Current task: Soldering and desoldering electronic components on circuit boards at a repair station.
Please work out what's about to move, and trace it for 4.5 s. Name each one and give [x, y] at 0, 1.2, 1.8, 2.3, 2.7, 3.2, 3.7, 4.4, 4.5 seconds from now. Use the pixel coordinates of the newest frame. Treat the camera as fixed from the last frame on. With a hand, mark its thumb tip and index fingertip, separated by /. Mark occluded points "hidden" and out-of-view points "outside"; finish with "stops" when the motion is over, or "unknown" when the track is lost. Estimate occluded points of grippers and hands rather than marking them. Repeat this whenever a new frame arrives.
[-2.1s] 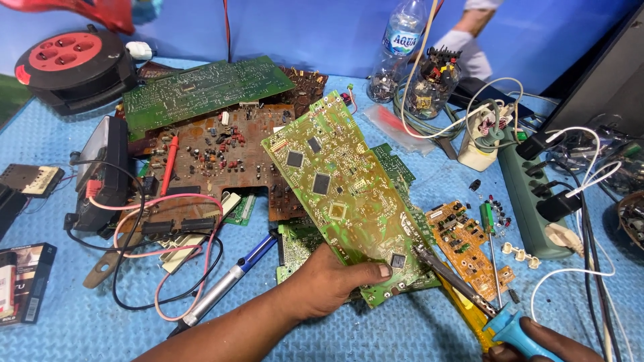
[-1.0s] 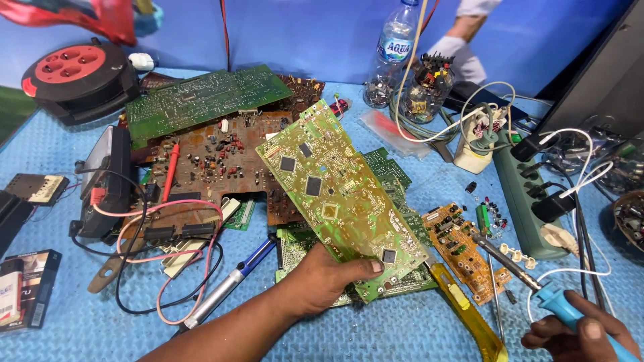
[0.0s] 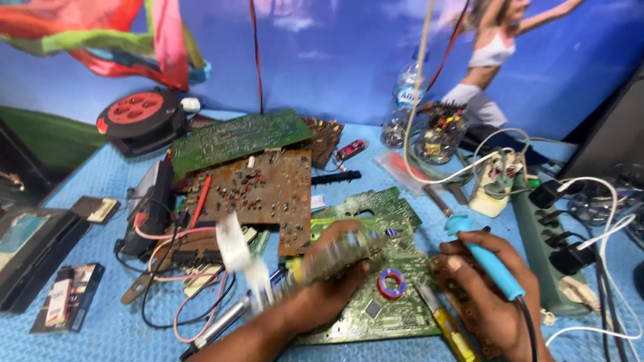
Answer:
long yellow-green circuit board: [320, 265] [419, 282] [421, 284] [422, 284] [423, 280] [420, 284] [422, 288] [420, 281] [420, 281]
blue-handled soldering iron: [463, 228] [456, 235] [457, 237] [457, 237] [457, 235] [443, 242] [449, 240] stops
left hand: [366, 261]/[364, 238] [378, 268]/[420, 236] [383, 267]/[428, 239] [384, 269]/[430, 239] [376, 271]/[407, 211] [418, 273]/[412, 221] [389, 269]/[417, 227] [410, 265]/[396, 211] [411, 265]/[393, 205]
right hand: [455, 262]/[459, 239] [445, 266]/[461, 247] [444, 270]/[462, 250] [444, 268]/[464, 249] [451, 262]/[464, 243] [441, 260]/[452, 247] [448, 254]/[456, 246] [443, 267]/[459, 246] [444, 266]/[459, 245]

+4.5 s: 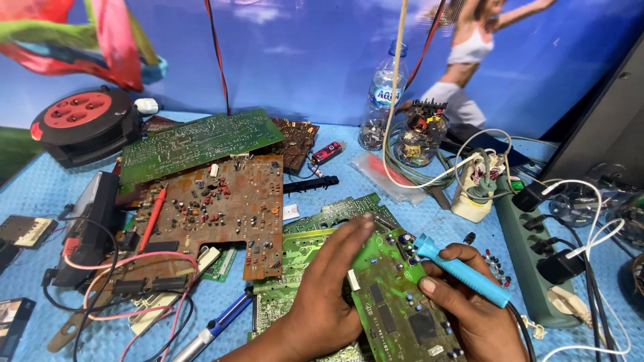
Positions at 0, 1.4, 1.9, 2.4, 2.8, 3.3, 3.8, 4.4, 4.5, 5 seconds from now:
long yellow-green circuit board: [401, 304] [394, 308] [393, 308] [393, 311] [393, 310] [390, 312] [388, 319] [384, 320] [385, 319] [397, 310]
blue-handled soldering iron: [429, 248] [429, 251] [424, 254] [421, 257] [421, 257] [419, 259] [415, 261] [413, 263] [414, 262] [426, 256]
left hand: [391, 291]/[369, 223] [370, 261]/[365, 245] [377, 276]/[372, 233] [385, 287]/[388, 264] [386, 285]/[389, 263] [383, 288]/[382, 260] [380, 274]/[371, 236] [382, 279]/[367, 240] [384, 285]/[367, 229] [358, 299]/[391, 254]
right hand: [427, 282]/[443, 257] [426, 282]/[444, 260] [421, 287]/[437, 264] [420, 289]/[433, 266] [418, 289]/[434, 266] [416, 293]/[433, 268] [412, 296]/[428, 271] [409, 301]/[426, 273] [408, 299]/[428, 273] [422, 288]/[439, 265]

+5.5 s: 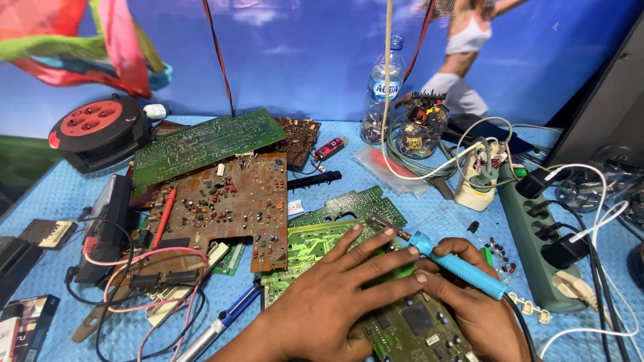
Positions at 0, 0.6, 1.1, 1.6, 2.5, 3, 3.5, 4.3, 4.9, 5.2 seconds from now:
long yellow-green circuit board: [399, 304] [406, 305] [329, 176] [311, 187] [323, 199] stops
blue-handled soldering iron: [425, 244] [424, 247] [432, 236] [435, 247] [457, 253] [464, 251] [459, 251] [468, 249] [467, 258] [464, 258]
left hand: [362, 341]/[423, 279] [365, 308]/[417, 283] [342, 231]/[347, 234] [342, 236]/[351, 229] [343, 237]/[351, 223] [339, 237]/[349, 232] [341, 239]/[350, 225] [346, 242]/[357, 231] [346, 242]/[352, 227] [341, 240]/[355, 240]
right hand: [425, 273]/[435, 255] [425, 273]/[437, 256] [455, 253]/[446, 242] [446, 270]/[449, 259] [477, 259]/[463, 252] [486, 257]/[477, 250] [480, 258]/[472, 250] [489, 254]/[481, 247] [499, 259]/[484, 262] [483, 264]/[472, 255]

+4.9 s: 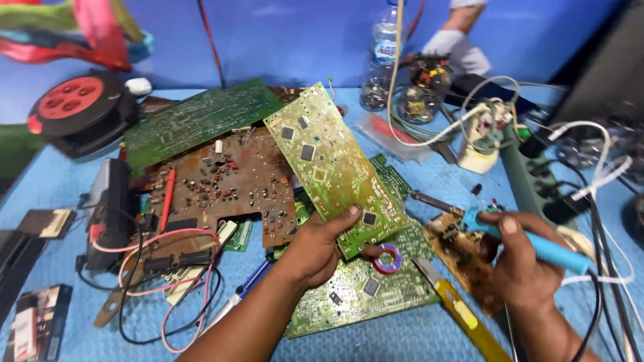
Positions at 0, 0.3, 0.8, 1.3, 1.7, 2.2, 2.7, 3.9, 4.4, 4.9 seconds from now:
long yellow-green circuit board: [335, 171] [333, 171] [331, 175] [320, 180] [321, 184] [311, 206] [318, 229] [314, 250] [322, 231] [294, 195]
blue-handled soldering iron: [476, 219] [476, 220] [502, 239] [459, 202] [438, 207] [431, 223] [434, 208] [426, 219] [428, 219] [442, 221]
left hand: [357, 210]/[360, 195] [354, 208]/[364, 207] [349, 207]/[345, 217] [341, 202]/[340, 215] [355, 215]/[364, 205] [355, 238]/[360, 230] [371, 269]/[366, 243] [374, 276]/[354, 249] [372, 273]/[374, 241] [341, 235]/[337, 207]
right hand: [508, 219]/[492, 222] [495, 225]/[482, 216] [544, 264]/[516, 244] [508, 209]/[472, 200] [442, 247]/[441, 219] [423, 259]/[427, 238] [418, 262]/[432, 230] [419, 266]/[424, 235] [420, 260]/[424, 232] [434, 252]/[436, 232]

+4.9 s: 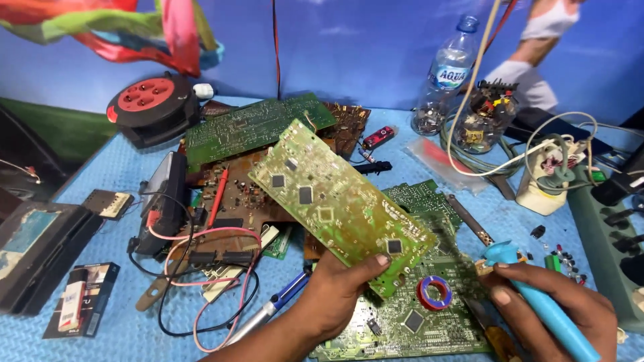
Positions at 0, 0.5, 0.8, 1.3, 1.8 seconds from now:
long yellow-green circuit board: [340, 209] [355, 209] [367, 214] [385, 220] [385, 225]
blue-handled soldering iron: [502, 257] [515, 259] [509, 260] [482, 253] [481, 259]
left hand: [387, 257]/[382, 228] [396, 270]/[397, 246] [401, 279]/[399, 263] [406, 293]/[405, 268] [409, 297]/[418, 281]
right hand: [490, 291]/[493, 269] [511, 287]/[515, 260] [499, 290]/[501, 270] [461, 296]/[469, 270] [458, 301]/[475, 270]

